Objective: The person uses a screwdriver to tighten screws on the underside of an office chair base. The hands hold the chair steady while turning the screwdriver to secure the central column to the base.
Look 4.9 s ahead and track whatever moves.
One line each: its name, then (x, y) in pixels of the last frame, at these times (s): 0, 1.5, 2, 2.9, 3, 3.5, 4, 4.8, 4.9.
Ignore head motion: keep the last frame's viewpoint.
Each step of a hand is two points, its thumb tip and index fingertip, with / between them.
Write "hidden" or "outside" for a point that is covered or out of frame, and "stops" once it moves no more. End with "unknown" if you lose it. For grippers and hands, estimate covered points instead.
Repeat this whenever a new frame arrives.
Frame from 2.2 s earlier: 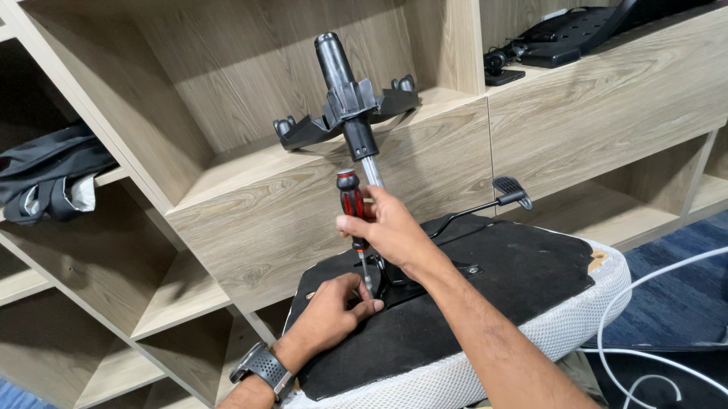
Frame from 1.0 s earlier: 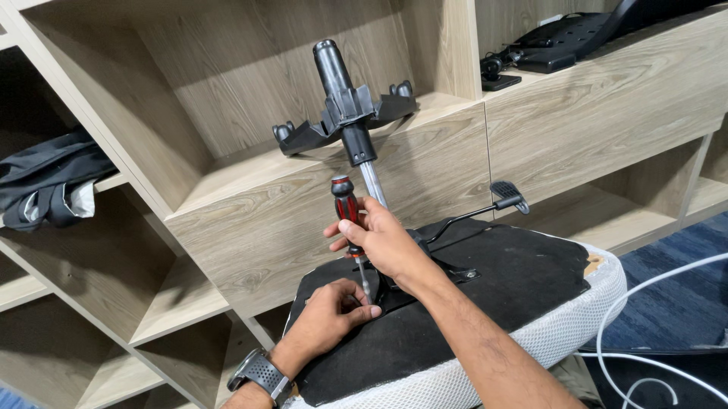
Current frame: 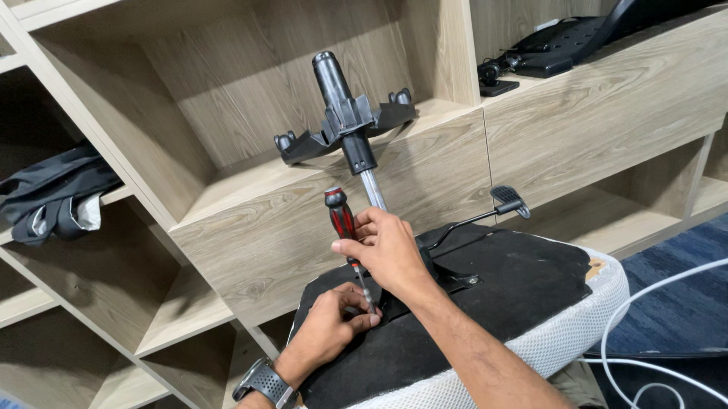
right hand: (337, 246)/(351, 227) (339, 251)/(355, 238) (335, 246)/(342, 229) (337, 249)/(358, 229) (333, 238)/(342, 229) (337, 245)/(360, 229) (333, 250)/(358, 237) (330, 244)/(335, 226) (336, 254)/(354, 233)

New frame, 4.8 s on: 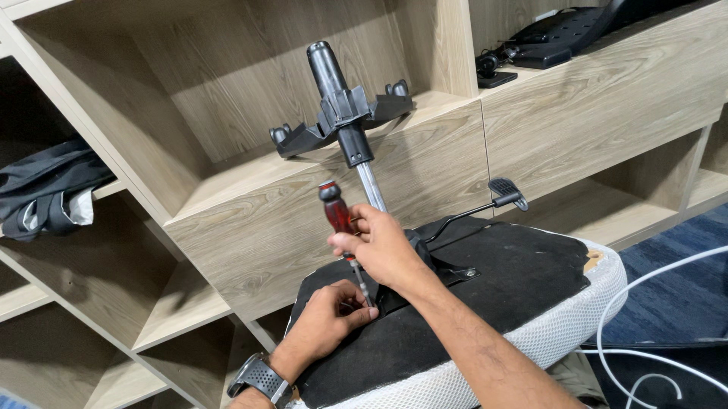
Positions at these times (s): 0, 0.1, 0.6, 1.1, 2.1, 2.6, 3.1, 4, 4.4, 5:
right hand: (327, 237)/(332, 220) (333, 248)/(351, 227) (341, 235)/(344, 221) (332, 249)/(349, 227) (330, 255)/(340, 234) (346, 246)/(337, 234) (334, 257)/(343, 236) (321, 220)/(324, 208) (303, 209)/(326, 217) (300, 213)/(321, 228)

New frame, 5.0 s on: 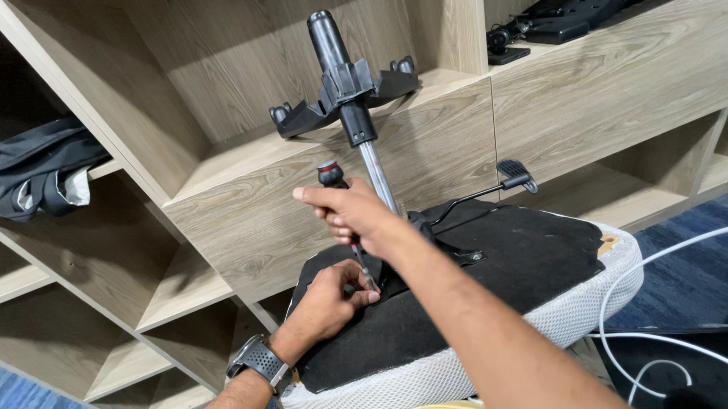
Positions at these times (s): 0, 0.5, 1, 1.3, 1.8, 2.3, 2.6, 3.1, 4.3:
red and black screwdriver: (348, 218) (348, 224) (352, 224) (360, 207) (349, 199) (359, 202) (346, 227) (344, 227) (337, 210)
right hand: (299, 194)/(322, 210) (300, 198)/(310, 216) (308, 196)/(325, 208) (321, 177)/(344, 204) (316, 180)/(334, 210) (331, 179)/(343, 197) (305, 217)/(332, 224) (303, 216)/(321, 221) (320, 218)/(343, 185)

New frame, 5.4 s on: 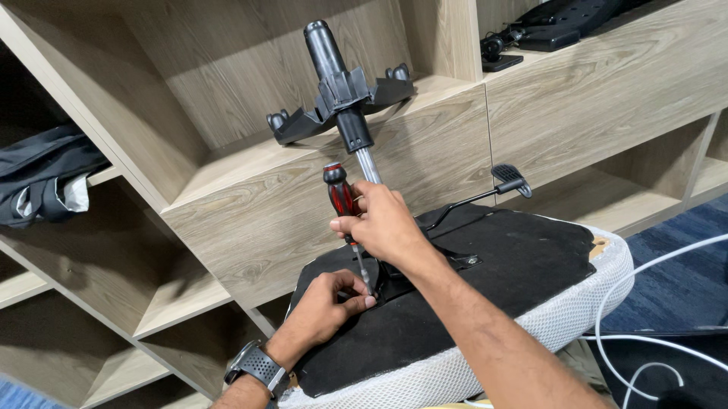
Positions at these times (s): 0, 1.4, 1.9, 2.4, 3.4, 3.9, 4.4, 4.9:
red and black screwdriver: (347, 214) (351, 209) (357, 211) (346, 223) (353, 206) (339, 239) (354, 219) (346, 212)
right hand: (335, 223)/(344, 202) (314, 186)/(335, 209) (323, 180)/(343, 197) (300, 205)/(324, 215) (319, 195)/(339, 215) (278, 210)/(318, 221) (310, 169)/(325, 191) (315, 178)/(321, 204)

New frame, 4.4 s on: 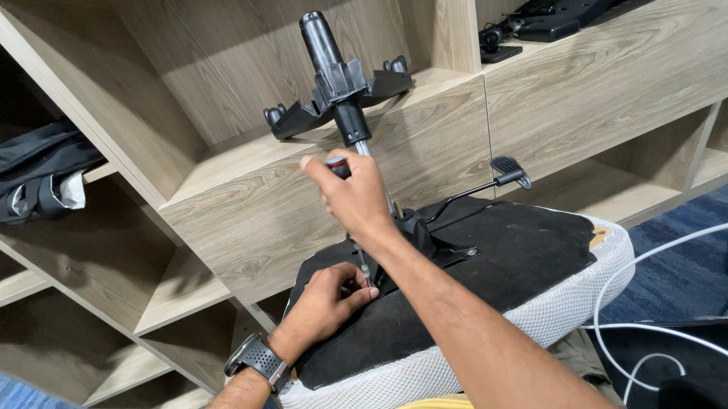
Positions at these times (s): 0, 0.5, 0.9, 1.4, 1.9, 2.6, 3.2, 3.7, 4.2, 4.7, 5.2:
right hand: (307, 163)/(323, 185) (312, 172)/(319, 198) (305, 186)/(322, 197) (330, 205)/(340, 185) (330, 221)/(343, 193) (325, 223)/(326, 208) (334, 223)/(330, 212) (333, 228)/(334, 209) stops

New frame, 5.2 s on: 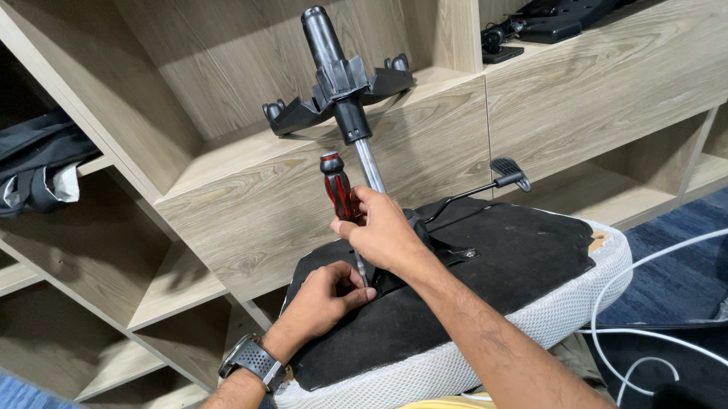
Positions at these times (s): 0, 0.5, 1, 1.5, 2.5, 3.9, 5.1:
right hand: (336, 225)/(339, 208) (328, 229)/(334, 211) (332, 227)/(340, 217) (332, 236)/(356, 210) (331, 230)/(347, 207) (332, 232)/(358, 209) (312, 176)/(324, 204)

